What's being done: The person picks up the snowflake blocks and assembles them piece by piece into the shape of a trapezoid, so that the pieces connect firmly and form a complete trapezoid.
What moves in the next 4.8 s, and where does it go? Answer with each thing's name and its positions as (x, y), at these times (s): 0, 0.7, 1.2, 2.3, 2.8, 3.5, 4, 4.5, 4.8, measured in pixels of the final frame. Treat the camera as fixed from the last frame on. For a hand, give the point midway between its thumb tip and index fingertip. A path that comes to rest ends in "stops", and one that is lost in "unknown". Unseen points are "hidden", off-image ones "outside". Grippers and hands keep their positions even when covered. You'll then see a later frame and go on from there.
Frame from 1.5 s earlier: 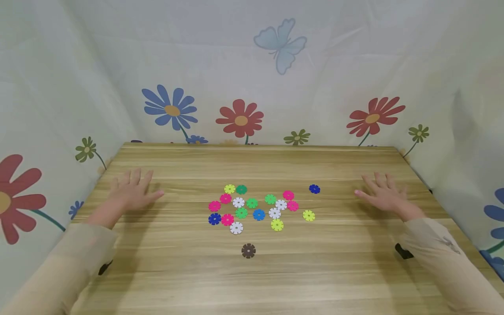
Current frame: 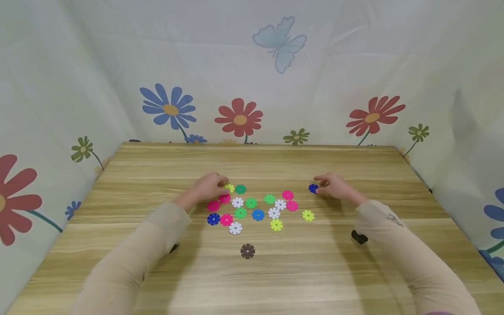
yellow snowflake block: (229, 188) (230, 188) (233, 187) (253, 187) (258, 193) (259, 200) (260, 203) stops
dark blue snowflake block: (313, 188) (314, 189) (311, 188) (278, 188) (271, 194) (269, 201) (270, 204) stops
left hand: (225, 186) (227, 187) (229, 186) (248, 187) (252, 192) (254, 198) (255, 202) stops
right hand: (308, 184) (308, 188) (305, 186) (273, 186) (266, 191) (265, 198) (267, 202) stops

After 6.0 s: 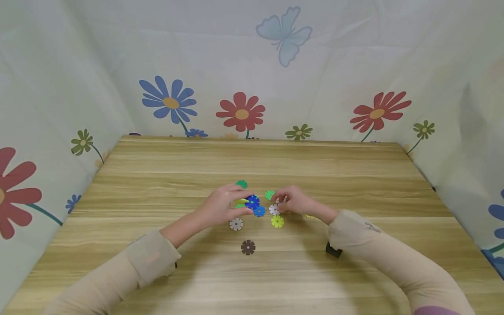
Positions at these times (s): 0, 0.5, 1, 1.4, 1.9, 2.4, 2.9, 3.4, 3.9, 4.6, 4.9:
yellow snowflake block: (243, 201) (242, 201) (240, 201) (241, 201) (242, 203) (244, 204) (245, 205) (245, 206) (237, 203) (232, 201) (231, 202)
dark blue snowflake block: (252, 202) (250, 202) (249, 202) (250, 201) (253, 203) (255, 204) (257, 206) (256, 205) (247, 202) (242, 200) (241, 201)
white snowflake block: (274, 209) (275, 209) (277, 208) (272, 199) (268, 202) (268, 203) (269, 205) (268, 204) (259, 201) (254, 200) (253, 200)
right hand: (269, 205) (269, 208) (272, 207) (268, 198) (263, 199) (264, 202) (266, 204) (265, 204) (267, 206) (271, 218) (271, 220)

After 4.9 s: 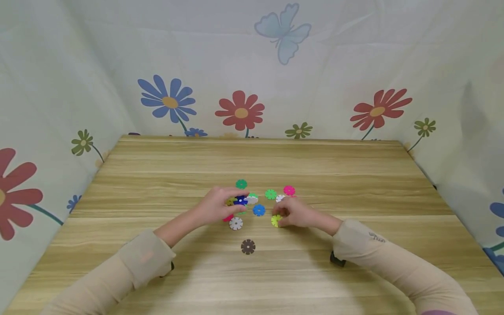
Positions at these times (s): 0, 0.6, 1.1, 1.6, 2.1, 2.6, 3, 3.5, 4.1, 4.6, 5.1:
dark blue snowflake block: (240, 200) (241, 202) (242, 203) (243, 203) (245, 204) (249, 209) (247, 208) (242, 203) (236, 197) stops
yellow snowflake block: (276, 220) (278, 218) (276, 206) (274, 201) (269, 204) (268, 208) (267, 207) (260, 206) (258, 198) stops
left hand: (244, 200) (244, 201) (245, 202) (246, 203) (249, 204) (252, 208) (255, 207) (253, 202) (247, 197) stops
right hand: (270, 219) (274, 216) (272, 203) (269, 198) (264, 200) (264, 203) (262, 202) (270, 193) (286, 194) (287, 200) (289, 200)

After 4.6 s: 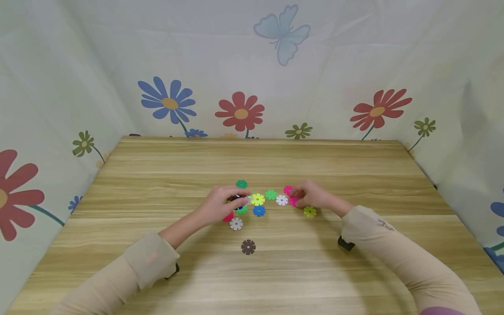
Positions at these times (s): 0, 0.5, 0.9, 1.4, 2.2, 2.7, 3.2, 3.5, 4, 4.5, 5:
yellow snowflake block: hidden hidden hidden hidden hidden hidden hidden hidden (238, 225) (234, 227) (226, 225)
dark blue snowflake block: (235, 198) (236, 197) (236, 198) hidden hidden (240, 203) (242, 209) (241, 208) (245, 219) (241, 220) (234, 216)
white snowflake block: (248, 199) (248, 200) (248, 200) (250, 200) (253, 201) (252, 201) (251, 209) (251, 206) (253, 211) (250, 213) (242, 212)
yellow snowflake block: (257, 199) (258, 200) (258, 200) (260, 200) (263, 201) (263, 202) (262, 209) (262, 207) (262, 202) (256, 201) (250, 199)
pink snowflake block: (294, 201) (297, 201) (296, 196) (291, 191) (278, 201) (276, 202) (274, 207) (272, 206) (268, 194) (263, 194) (256, 192)
left hand: (247, 197) (246, 198) (246, 198) (248, 197) (251, 198) (254, 201) (255, 210) (255, 207) (259, 200) (255, 200) (248, 198)
right hand: (287, 201) (289, 200) (291, 196) (286, 190) (273, 198) (271, 200) (270, 208) (267, 204) (263, 191) (270, 189) (294, 200)

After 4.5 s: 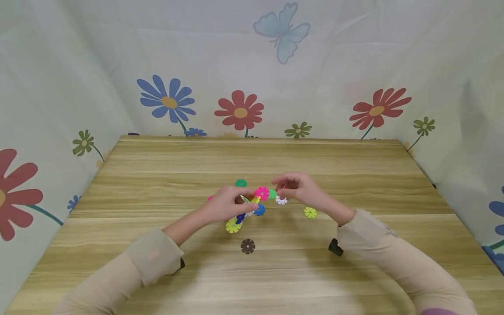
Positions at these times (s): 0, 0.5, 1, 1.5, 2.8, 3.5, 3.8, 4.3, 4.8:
yellow snowflake block: (233, 226) (226, 224) (221, 221) (220, 220) (223, 219) (224, 219) (223, 220) (228, 228) (233, 234)
dark blue snowflake block: (240, 219) (233, 215) (229, 214) (229, 213) hidden hidden hidden (236, 217) (238, 224)
white snowflake block: (249, 212) (241, 211) (238, 209) (238, 209) (240, 208) (243, 206) (242, 207) (245, 211) (246, 216)
yellow snowflake block: (310, 212) (310, 212) (310, 212) (310, 212) (277, 194) (271, 193) (270, 194) stops
right hand: (269, 188) (293, 199) (303, 209) (303, 211) (274, 193) (267, 194) (266, 195) (265, 193) (262, 193)

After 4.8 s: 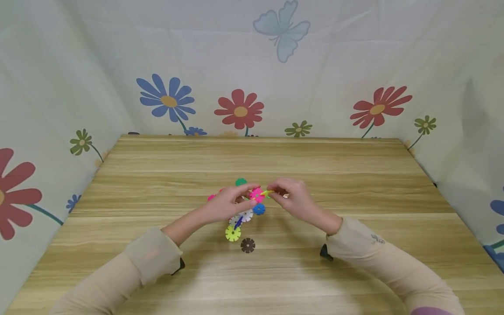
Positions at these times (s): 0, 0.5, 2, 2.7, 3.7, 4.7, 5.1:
yellow snowflake block: (233, 233) (221, 224) (215, 221) (222, 216) hidden (222, 223) (228, 230)
dark blue snowflake block: (238, 223) (228, 215) hidden hidden hidden hidden (234, 221)
white snowflake block: (246, 215) (236, 209) (232, 209) hidden hidden (237, 215) (241, 215)
left hand: (255, 193) (247, 190) (245, 193) (247, 194) (248, 193) (250, 196) (252, 195)
right hand: (262, 192) (274, 189) (278, 198) (272, 196) (270, 197) (270, 202) (269, 192)

